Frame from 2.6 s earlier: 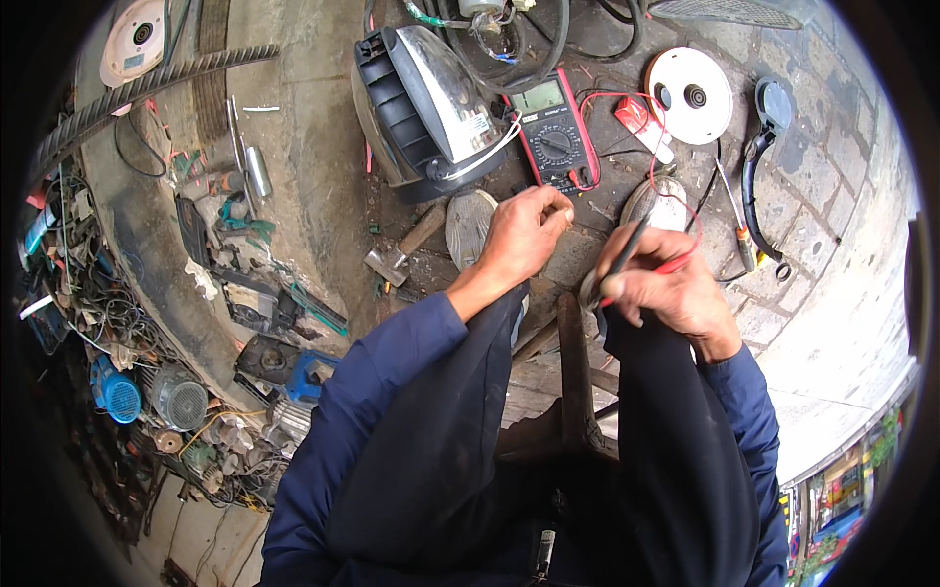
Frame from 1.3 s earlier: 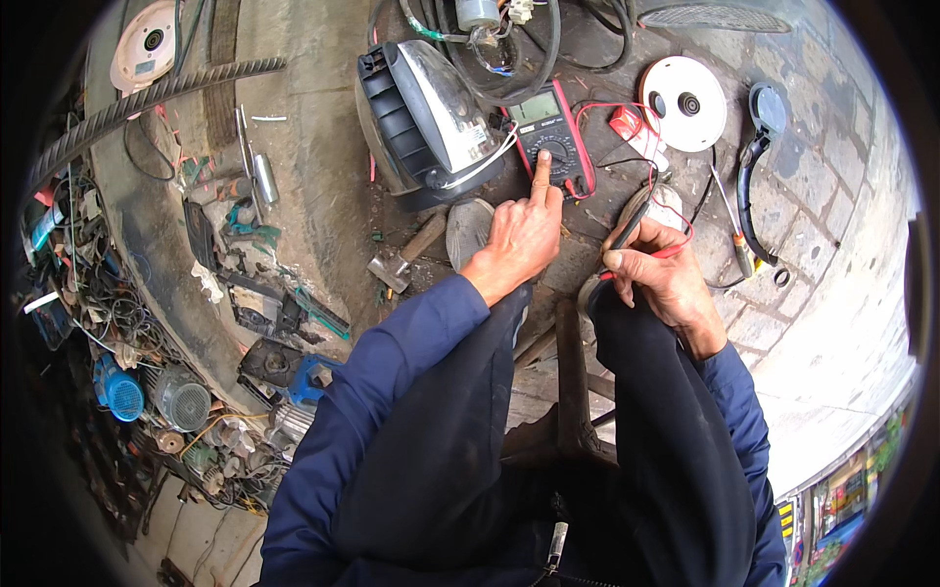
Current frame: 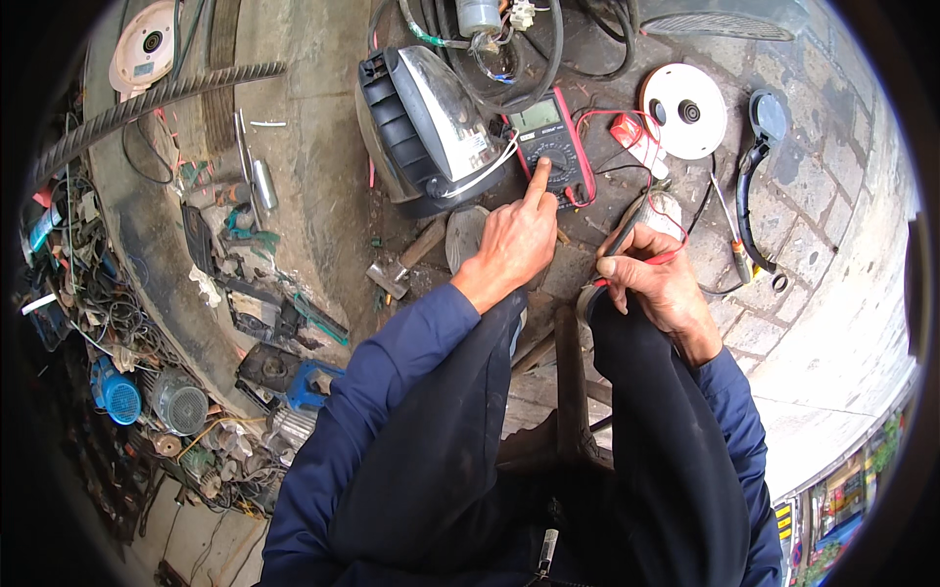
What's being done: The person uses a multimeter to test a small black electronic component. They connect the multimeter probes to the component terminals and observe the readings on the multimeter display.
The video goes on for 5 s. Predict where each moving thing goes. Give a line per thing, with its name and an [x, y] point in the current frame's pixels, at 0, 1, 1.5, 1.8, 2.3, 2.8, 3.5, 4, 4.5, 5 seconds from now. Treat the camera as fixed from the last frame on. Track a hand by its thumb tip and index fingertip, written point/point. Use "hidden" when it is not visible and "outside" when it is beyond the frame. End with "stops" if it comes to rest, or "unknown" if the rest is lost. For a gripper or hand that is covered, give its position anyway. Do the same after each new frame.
red multimeter probe: [651, 261] [601, 252] [566, 273] [543, 285] [527, 250] [474, 263] hidden hidden hidden hidden
black multimeter probe: [623, 235] [576, 238] [556, 263] [544, 278] [528, 239] [802, 297] hidden [511, 368] [504, 365] [487, 395]
left hand: [549, 220]/[540, 214] [562, 277]/[570, 271] [539, 296]/[539, 282] [529, 289]/[533, 268] [511, 243]/[518, 234] [445, 247]/[480, 235] [229, 549]/[195, 520] [470, 368]/[487, 344] [466, 353]/[478, 338] [462, 374]/[459, 367]
right hand: [605, 263]/[608, 260] [569, 260]/[578, 264] [569, 291]/[575, 276] [558, 293]/[569, 282] [546, 255]/[539, 262] [832, 313]/[807, 272] unknown

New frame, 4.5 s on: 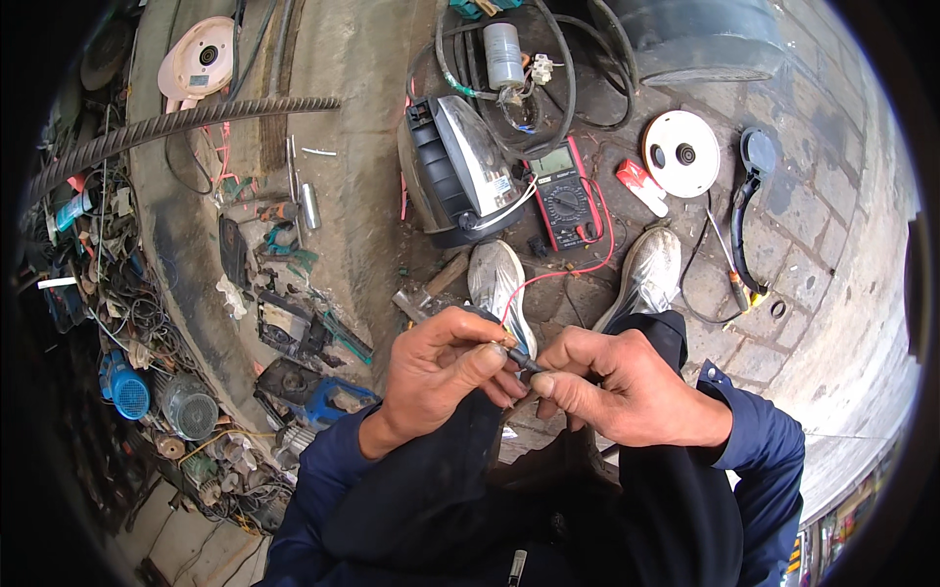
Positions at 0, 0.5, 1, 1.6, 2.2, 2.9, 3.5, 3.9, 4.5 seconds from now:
red multimeter probe: hidden hidden hidden hidden hidden hidden hidden [451, 411] [457, 363]
black multimeter probe: [523, 362] [509, 385] [494, 400] [447, 426] [458, 425] [464, 421] [473, 426] [476, 427] [492, 367]
left hand: [492, 351]/[502, 341] [489, 366]/[487, 361] [474, 387]/[474, 375] [382, 379]/[407, 375] [405, 379]/[425, 375] [417, 382]/[432, 378] [435, 383]/[439, 377] [440, 381]/[445, 374] [447, 304]/[450, 321]
right hand: [544, 386]/[541, 381] [520, 407]/[520, 404] [509, 420]/[499, 407] [615, 239]/[621, 231] [594, 225]/[605, 227] [589, 226]/[606, 222] [578, 230]/[606, 221] [581, 225]/[608, 218] [616, 214]/[626, 216]

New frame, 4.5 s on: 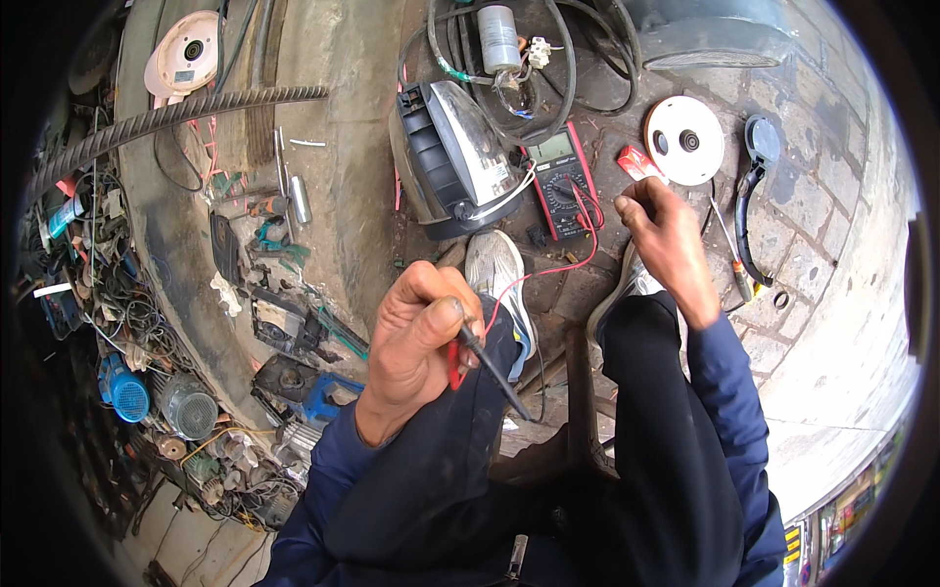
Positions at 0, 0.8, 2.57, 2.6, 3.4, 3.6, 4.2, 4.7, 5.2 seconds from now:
red multimeter probe: [454, 364] [486, 323] [524, 287] stops
black multimeter probe: [492, 368] [476, 336] [516, 319] stops
left hand: [442, 302]/[446, 319] [461, 295]/[472, 294] [499, 284]/[502, 281] [499, 284]/[501, 282] [495, 287]/[492, 283] stops
right hand: [619, 202]/[629, 205] [486, 342]/[481, 325] [536, 298]/[540, 302] [536, 299]/[540, 303] [533, 307]/[540, 312] stops

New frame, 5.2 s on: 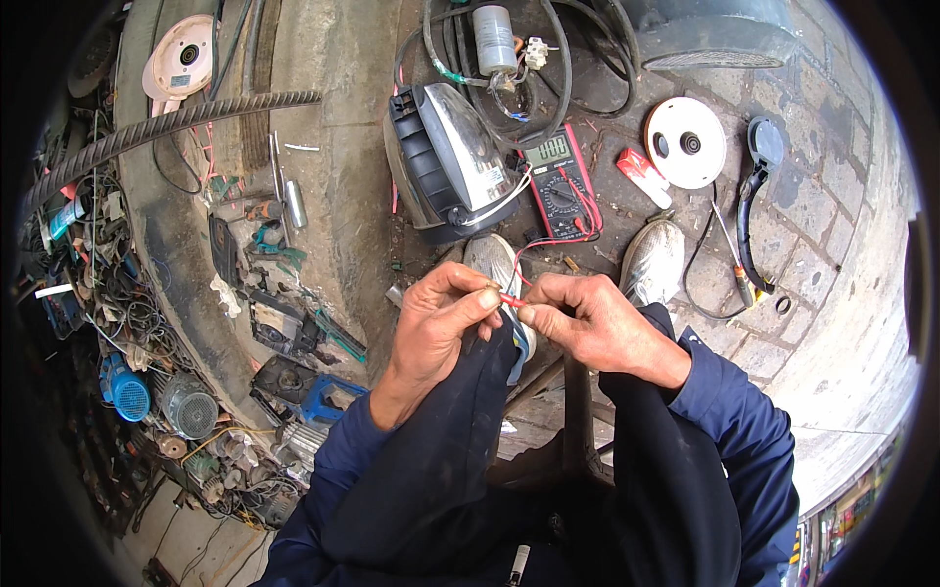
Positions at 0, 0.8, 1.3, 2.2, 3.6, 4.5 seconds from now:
red multimeter probe: [515, 301] [515, 301] [515, 301] [572, 242] [546, 330] [551, 315]
small black component: [533, 235] [533, 235] [533, 235] [533, 235] hidden [483, 275]
left hand: [488, 295]/[486, 290] [488, 294]/[485, 289] [488, 294]/[487, 289] [487, 283]/[488, 278] [545, 251]/[532, 230] [479, 276]/[485, 252]
right hand: [526, 314]/[534, 321] [525, 314]/[532, 319] [526, 313]/[531, 317] [577, 263]/[571, 271] [522, 368]/[545, 358] [530, 349]/[559, 345]

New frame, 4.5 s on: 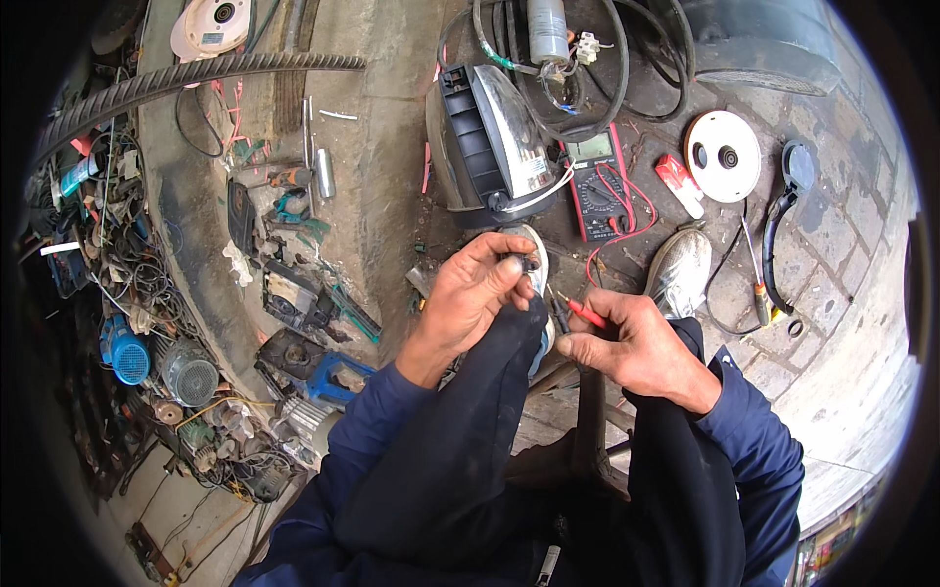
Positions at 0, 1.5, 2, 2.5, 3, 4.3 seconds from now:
red multimeter probe: [585, 313] [585, 307] [566, 298] [567, 301] [563, 306] [575, 346]
black multimeter probe: [560, 318] [552, 323] [558, 337] [558, 337] [557, 343] hidden
small black component: [521, 264] [535, 279] [531, 287] [533, 290] [530, 293] hidden
left hand: [515, 265]/[522, 241] [524, 284]/[540, 261] [538, 300]/[540, 267] [543, 306]/[546, 270] [543, 309]/[543, 266] [566, 337]/[579, 287]
right hand: [561, 345]/[589, 343] [556, 335]/[565, 329] [567, 307]/[561, 329] [564, 312]/[553, 324] [562, 314]/[549, 345] [550, 311]/[546, 299]

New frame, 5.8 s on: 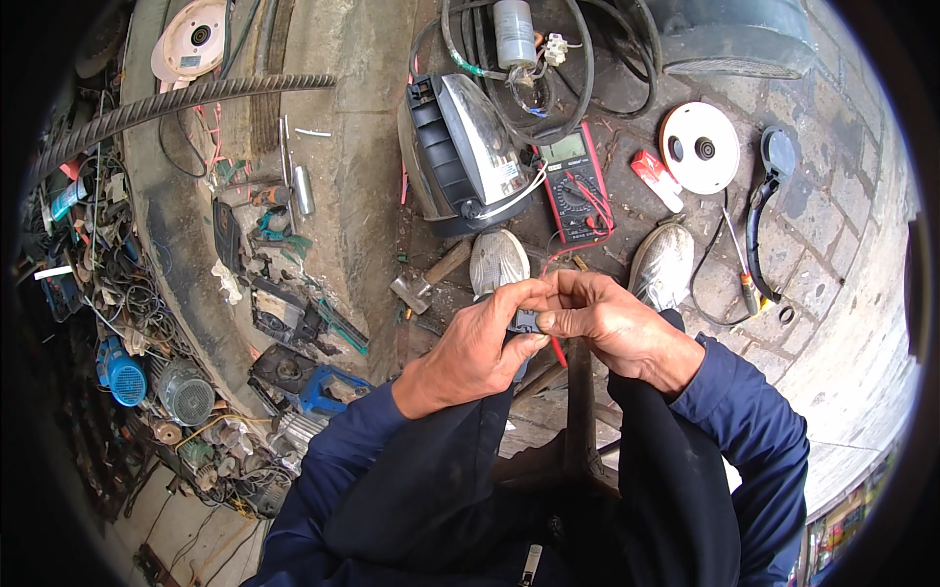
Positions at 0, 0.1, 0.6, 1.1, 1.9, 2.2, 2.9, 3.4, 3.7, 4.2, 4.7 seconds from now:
red multimeter probe: [558, 351] [558, 351] [560, 362] [554, 345] [533, 298] [537, 288] [545, 265] stops
black multimeter probe: hidden hidden hidden hidden [546, 327] [541, 317] [545, 293] [545, 300] stops
small black component: [524, 320] [523, 320] [518, 313] [513, 306] [505, 289] [507, 284] [507, 277] [513, 280] [505, 281] [509, 292] [509, 291]
left hand: [541, 342]/[541, 284] [541, 342]/[542, 283] [548, 344]/[554, 302] [525, 318]/[527, 283] [513, 300]/[517, 272] [510, 294]/[511, 262] [487, 270]/[511, 255] [497, 276]/[516, 262] [512, 291]/[521, 262] [523, 301]/[521, 273] [520, 302]/[518, 277]
right hand: [537, 322]/[524, 300] [536, 321]/[523, 300] [525, 329]/[522, 314] [553, 296]/[533, 297] [540, 301]/[532, 300] [542, 293]/[540, 289] [553, 272]/[549, 267] [552, 270]/[548, 262] [550, 270]/[546, 265] [553, 266]/[555, 266] [551, 273]/[552, 270]

